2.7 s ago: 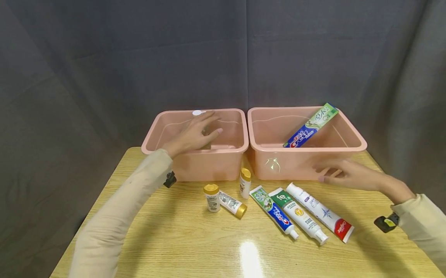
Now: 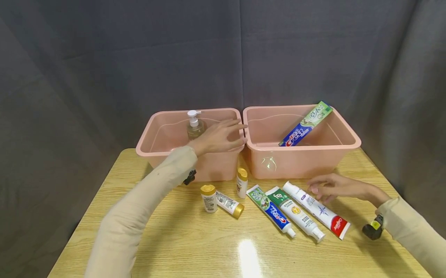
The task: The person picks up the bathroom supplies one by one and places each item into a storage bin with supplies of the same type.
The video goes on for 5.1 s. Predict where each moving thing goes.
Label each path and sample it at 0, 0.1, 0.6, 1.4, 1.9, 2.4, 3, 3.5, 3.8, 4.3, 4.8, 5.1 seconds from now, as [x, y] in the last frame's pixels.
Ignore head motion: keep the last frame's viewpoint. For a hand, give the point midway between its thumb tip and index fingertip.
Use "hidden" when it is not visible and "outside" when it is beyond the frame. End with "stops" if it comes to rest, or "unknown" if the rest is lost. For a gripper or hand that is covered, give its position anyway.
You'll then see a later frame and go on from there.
right hand: [308, 186] [309, 187] [309, 192] [309, 200] [308, 201] [308, 202] [309, 203] [309, 203] [309, 203] [311, 199] [310, 196] [309, 194]

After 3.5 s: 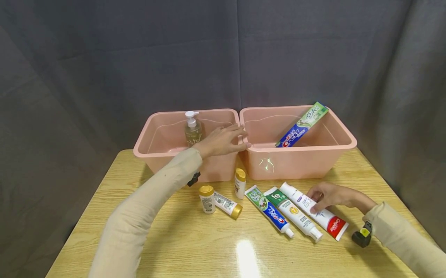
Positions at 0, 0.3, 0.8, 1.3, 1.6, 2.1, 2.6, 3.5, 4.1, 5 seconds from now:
white and red Colgate toothpaste tube: [314, 210] [314, 209] [316, 206] [314, 204] [313, 201] [313, 198] [315, 192] [320, 181] [323, 172] [322, 157]
right hand: [305, 203] [305, 202] [307, 198] [306, 196] [305, 193] [305, 190] [308, 183] [313, 173] [315, 163] [315, 151]

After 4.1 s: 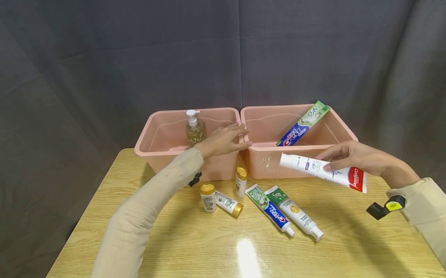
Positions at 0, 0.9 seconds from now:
white and red Colgate toothpaste tube: [324, 171] [322, 156]
right hand: [316, 163] [316, 150]

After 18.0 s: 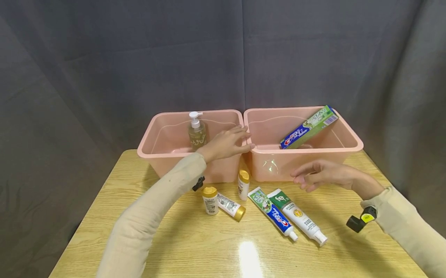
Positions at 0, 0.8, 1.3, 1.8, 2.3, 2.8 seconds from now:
right hand: [294, 176] [294, 182] [297, 184] [297, 190] [296, 198] [294, 202]

